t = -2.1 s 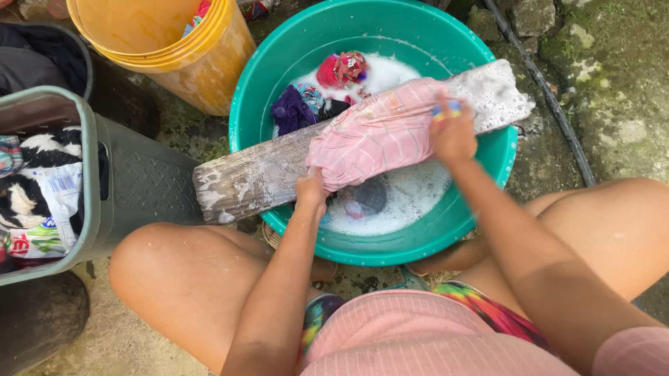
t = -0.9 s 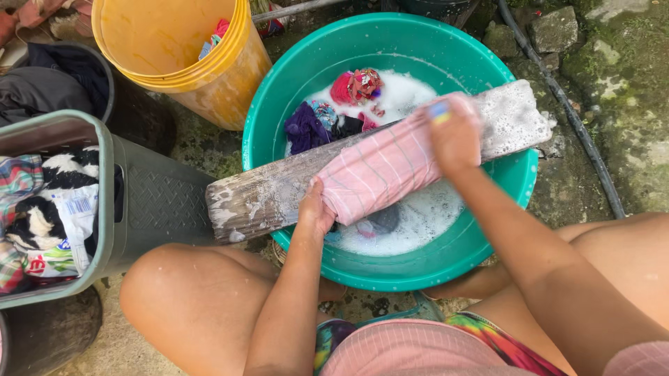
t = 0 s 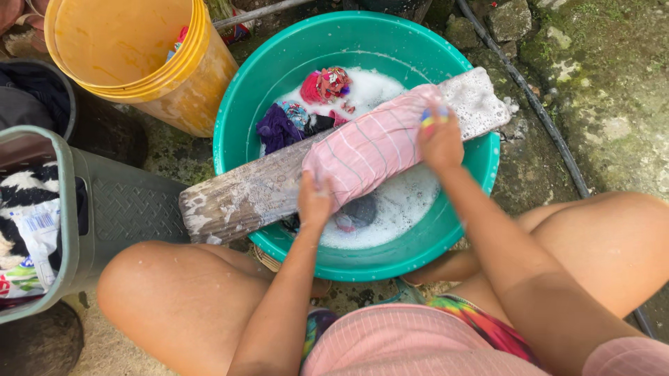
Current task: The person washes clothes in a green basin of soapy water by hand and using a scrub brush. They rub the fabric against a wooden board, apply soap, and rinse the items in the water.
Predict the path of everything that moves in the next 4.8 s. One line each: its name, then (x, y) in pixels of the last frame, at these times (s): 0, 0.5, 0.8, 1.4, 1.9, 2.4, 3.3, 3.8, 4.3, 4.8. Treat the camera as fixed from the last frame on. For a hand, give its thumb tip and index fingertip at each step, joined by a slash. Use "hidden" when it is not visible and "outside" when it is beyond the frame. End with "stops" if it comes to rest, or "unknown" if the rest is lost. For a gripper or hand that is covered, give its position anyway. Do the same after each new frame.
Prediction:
pink striped garment: (371, 146) (387, 175) (388, 206) (367, 165) (369, 155) (375, 150) (381, 151) (369, 162) (360, 166) (387, 153)
blue, yellow and red scrub brush: (433, 119) (524, 129) (512, 115) (434, 95) (436, 86) (456, 128) (473, 133) (438, 77) (387, 103) (446, 86)
left hand: (323, 179)/(315, 173) (334, 186)/(320, 165) (311, 173)/(336, 167) (289, 179)/(304, 178) (288, 175)/(301, 177) (290, 159)/(316, 157) (344, 185)/(328, 153) (312, 167)/(298, 158) (299, 173)/(288, 163) (320, 157)/(330, 158)
right hand: (409, 129)/(431, 113) (515, 133)/(509, 124) (510, 114)/(503, 109) (402, 102)/(420, 89) (400, 108)/(406, 98) (443, 130)/(469, 112) (460, 143)/(468, 129) (419, 102)/(429, 85) (368, 124)/(370, 112) (422, 99)/(431, 79)

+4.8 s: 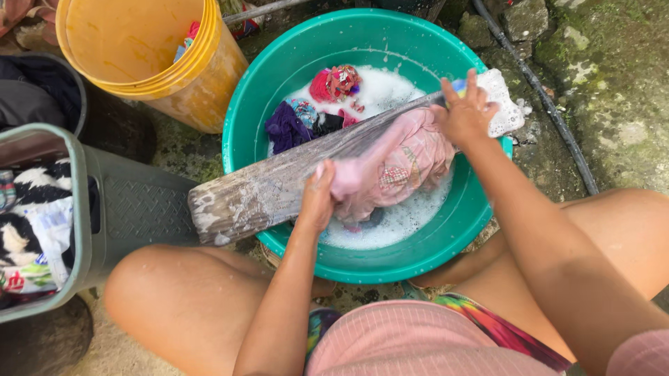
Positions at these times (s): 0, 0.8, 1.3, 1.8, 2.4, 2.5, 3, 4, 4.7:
pink striped garment: (395, 162) (370, 184) (379, 176) (386, 201) (382, 216) (390, 216) (394, 214) (388, 168) (391, 166)
blue, yellow and red scrub brush: (456, 95) (463, 119) (463, 119) (463, 119) (463, 119) (463, 119) (463, 119) (441, 174) (335, 172)
left hand: (327, 165)/(337, 165) (386, 153)/(394, 151) (338, 143)/(367, 145) (375, 153)/(400, 179) (376, 155)/(398, 187) (377, 159)/(395, 190) (386, 205)/(377, 214) (352, 198)/(367, 187) (330, 206)/(341, 195)
right hand: (432, 108)/(441, 87) (379, 135)/(378, 150) (400, 159)/(396, 153) (382, 140)/(384, 158) (386, 131)/(392, 153) (384, 130)/(392, 155) (415, 214)/(416, 207) (449, 199)/(442, 187) (348, 190)/(332, 162)

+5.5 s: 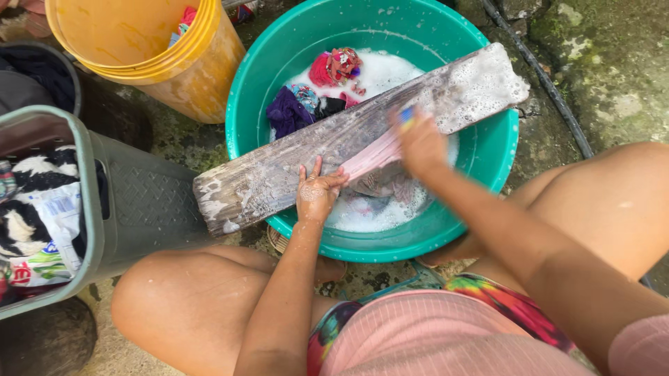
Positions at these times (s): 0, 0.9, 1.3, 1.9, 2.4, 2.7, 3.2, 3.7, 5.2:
pink striped garment: (378, 162) (409, 143) (413, 151) (376, 149) (372, 153) (375, 141) (375, 151) (365, 153) (391, 147)
blue, yellow and red scrub brush: (408, 119) (460, 120) (471, 173) (350, 129) (357, 83) (412, 82) (469, 84) (474, 93) (466, 85)
left hand: (341, 183)/(347, 174) (378, 173)/(372, 159) (388, 145)/(392, 141) (329, 160)/(349, 151) (332, 162)/(352, 152) (332, 161)/(354, 151) (343, 158)/(370, 157) (345, 130)/(357, 131) (331, 151)/(333, 153)
right hand: (398, 146)/(383, 112) (452, 124)/(465, 108) (461, 173)/(448, 157) (370, 132)/(365, 123) (360, 109)/(342, 89) (391, 108)/(385, 92) (456, 96)/(484, 60) (403, 148)/(400, 148) (463, 75)/(479, 47)

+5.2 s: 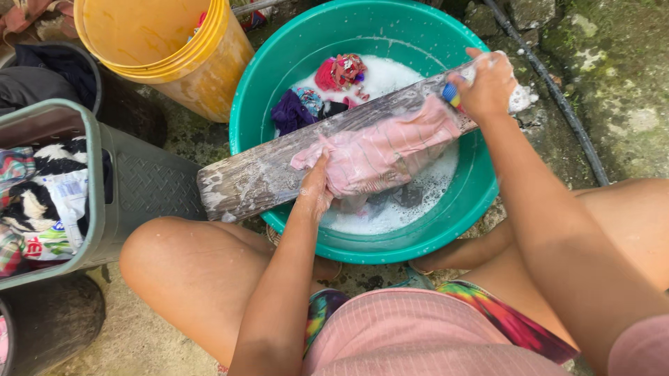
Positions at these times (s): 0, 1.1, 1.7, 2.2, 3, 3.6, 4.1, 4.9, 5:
pink striped garment: (382, 151) (375, 151) (363, 149) (376, 139) (373, 139) (393, 136) (401, 139) (398, 135) (396, 133)
blue, yellow and red scrub brush: (453, 94) (451, 111) (374, 88) (341, 176) (577, 100) (334, 164) (350, 134) (330, 128) (315, 165)
left hand: (323, 153)/(327, 155) (309, 158)/(328, 159) (320, 156)/(322, 158) (305, 165)/(311, 170) (281, 163)/(313, 123) (304, 161)/(326, 154) (306, 164)/(328, 158) (314, 161)/(334, 154) (310, 165)/(332, 157)
right hand: (451, 84)/(467, 59) (439, 112)/(471, 90) (373, 109)/(384, 74) (358, 166)/(366, 153) (553, 115)/(554, 86) (347, 166)/(345, 157) (349, 139)/(366, 135) (353, 132)/(356, 112) (344, 168)/(334, 154)

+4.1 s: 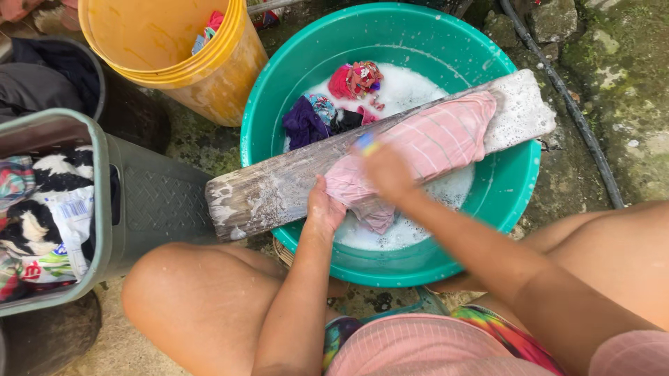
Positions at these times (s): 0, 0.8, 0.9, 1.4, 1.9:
pink striped garment: (418, 151) (416, 148) (414, 146) (411, 159) (400, 155)
blue, yellow and red scrub brush: (368, 146) (347, 140) (331, 178) (402, 133) (469, 107)
left hand: (319, 173)/(341, 168) (328, 171)/(348, 165) (323, 176)/(347, 167) (320, 179)/(347, 173) (326, 174)/(360, 175)
right hand: (365, 150)/(383, 146) (370, 143)/(374, 123) (359, 180)/(350, 165) (400, 152)/(391, 135) (456, 121)/(494, 102)

